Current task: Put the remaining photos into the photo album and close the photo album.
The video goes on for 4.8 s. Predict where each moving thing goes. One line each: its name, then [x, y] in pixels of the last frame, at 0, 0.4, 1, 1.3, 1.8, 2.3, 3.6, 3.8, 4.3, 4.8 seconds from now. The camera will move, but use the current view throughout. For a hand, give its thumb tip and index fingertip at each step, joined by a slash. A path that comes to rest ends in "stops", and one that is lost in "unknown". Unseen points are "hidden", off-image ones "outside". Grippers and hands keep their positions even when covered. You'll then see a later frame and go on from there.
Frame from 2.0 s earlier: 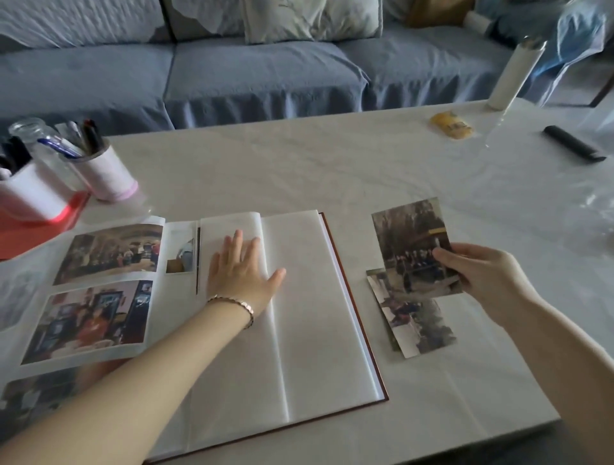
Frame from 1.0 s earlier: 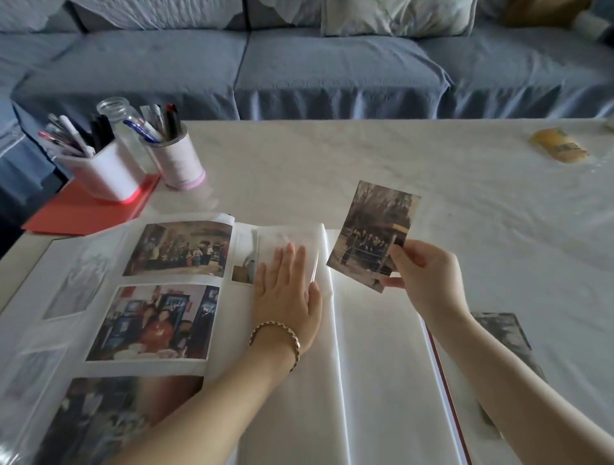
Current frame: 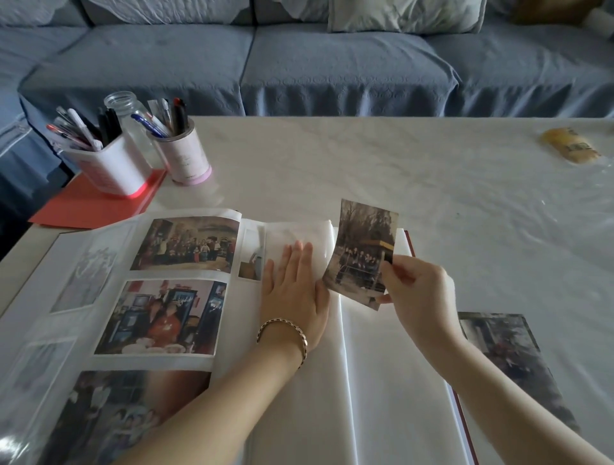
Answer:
photo of a group among trees: [363, 254] [349, 271] [318, 267] [316, 267] [316, 266] [310, 268] hidden hidden hidden hidden
photo of a horse rider: [516, 362] [516, 362] [516, 362] [516, 362] [516, 362] [516, 362] [516, 362] [528, 383] [522, 355] [414, 336]
left hand: [318, 283]/[305, 234] [325, 277]/[307, 235] [322, 276]/[313, 242] [296, 278]/[269, 241] [287, 293]/[268, 279] [282, 289]/[263, 268] [442, 354]/[418, 312] [408, 364]/[409, 329] [320, 333]/[313, 299] [324, 323]/[307, 278]
right hand: [386, 266]/[380, 279] [368, 276]/[362, 288] [346, 272]/[342, 287] [344, 270]/[336, 257] [342, 271]/[335, 260] [333, 270]/[337, 272] [504, 371]/[542, 340] [503, 380]/[545, 350] [521, 333]/[525, 328] [424, 293]/[414, 273]

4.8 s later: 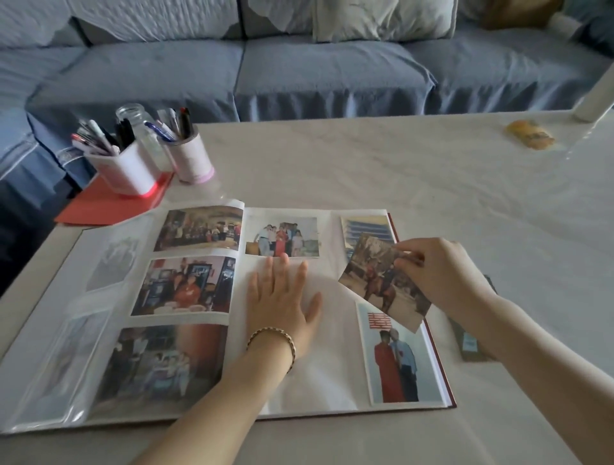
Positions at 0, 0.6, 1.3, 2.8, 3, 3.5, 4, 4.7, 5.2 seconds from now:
photo of a horse rider: [389, 282] [349, 293] [342, 291] [290, 293] [289, 294] [287, 293] [286, 292] [275, 294] [283, 295]
left hand: [319, 288]/[303, 252] [320, 288]/[307, 258] [320, 291]/[304, 258] [279, 330]/[254, 284] [279, 330]/[255, 285] [279, 328]/[254, 285] [279, 328]/[253, 284] [275, 358]/[268, 326] [344, 353]/[316, 291]
right hand: [398, 254]/[391, 241] [350, 271]/[345, 264] [352, 248]/[352, 250] [322, 299]/[335, 292] [327, 297]/[336, 288] [328, 285]/[330, 292] [327, 278]/[328, 285] [331, 285]/[334, 278] [428, 307]/[466, 284]

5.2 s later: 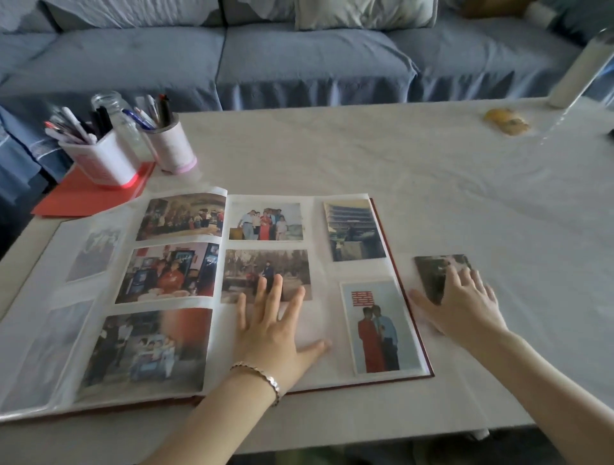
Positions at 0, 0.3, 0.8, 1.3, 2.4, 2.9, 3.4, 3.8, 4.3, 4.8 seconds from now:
photo of an indoor group: [444, 280] [446, 300] [453, 311] [461, 311] [471, 257] [369, 285] [387, 304] [385, 323] [395, 323] [375, 347]
left hand: [329, 332]/[302, 274] [327, 332]/[303, 275] [334, 344]/[306, 277] [336, 338]/[304, 278] [324, 314]/[304, 273] [327, 266]/[326, 269] [329, 347]/[288, 277] [317, 345]/[294, 282] [316, 348]/[293, 288] [307, 333]/[290, 301]
right hand: [410, 287]/[446, 265] [433, 288]/[437, 284] [414, 315]/[448, 268] [433, 306]/[449, 283] [476, 234]/[468, 244] [378, 262]/[377, 264] [416, 288]/[416, 277] [416, 302]/[410, 291] [426, 308]/[420, 292] [402, 333]/[395, 319]

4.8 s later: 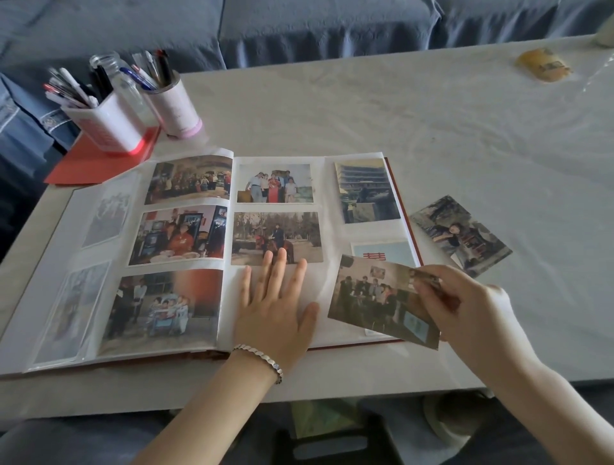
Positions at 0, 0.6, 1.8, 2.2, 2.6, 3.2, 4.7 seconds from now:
photo of an indoor group: [385, 300] [323, 304] [288, 308] [288, 308] [283, 307] [288, 301] hidden
left hand: [317, 292]/[300, 263] [288, 339]/[252, 287] [278, 337]/[246, 286] [277, 336]/[248, 286] [274, 336]/[250, 281] [293, 346]/[288, 288] [220, 238]/[228, 212]
right hand: [415, 291]/[407, 278] [339, 276]/[337, 271] [329, 286]/[326, 285] [321, 286]/[328, 289] [328, 285]/[331, 290] [324, 270]/[331, 256] [199, 298]/[201, 263]

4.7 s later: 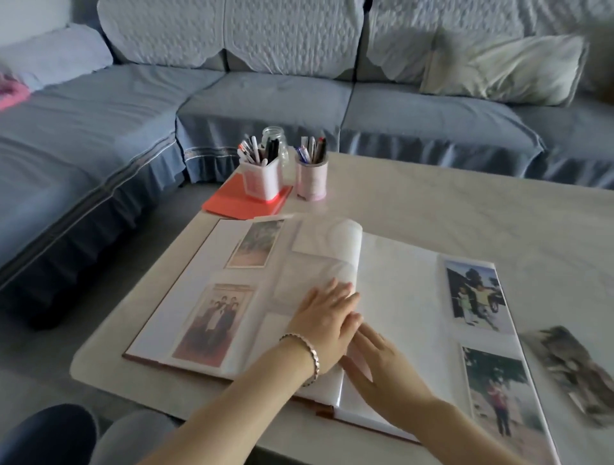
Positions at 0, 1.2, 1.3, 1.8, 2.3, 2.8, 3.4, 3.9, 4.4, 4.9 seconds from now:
brown photo album: [350, 316] [339, 304] stops
portrait photo of a child: [574, 372] [593, 356] [574, 330] [335, 262] [237, 221] [252, 234] [294, 239] [305, 239] [303, 240] [308, 235]
left hand: [361, 306]/[361, 282] [426, 322]/[429, 320] [433, 318]/[436, 301] [319, 264]/[319, 275] [227, 226]/[232, 233] [241, 239]/[241, 240] [266, 221]/[261, 231] [279, 235]/[273, 239] [285, 239]/[270, 236] [281, 230]/[276, 230]
right hand: [335, 354]/[331, 320] [599, 338]/[606, 359] [590, 317]/[586, 326] [383, 250]/[383, 233] [300, 272]/[307, 242] [296, 272]/[303, 241] [296, 270]/[322, 239] [310, 292]/[323, 274] stops

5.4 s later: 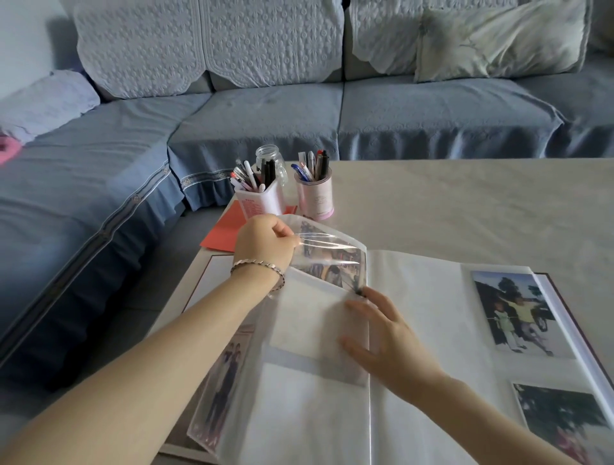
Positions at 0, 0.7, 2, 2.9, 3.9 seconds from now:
brown photo album: [369, 350] [369, 352] [374, 356] [556, 435] [478, 374]
portrait photo of a child: [324, 257] [325, 269] [320, 278] hidden hidden
left hand: [294, 236]/[292, 240] [280, 261]/[287, 258] [196, 347]/[158, 354] unknown
right hand: [338, 336]/[342, 295] [332, 322]/[336, 275] [303, 379]/[317, 358] outside/[439, 249] [547, 384]/[558, 338]

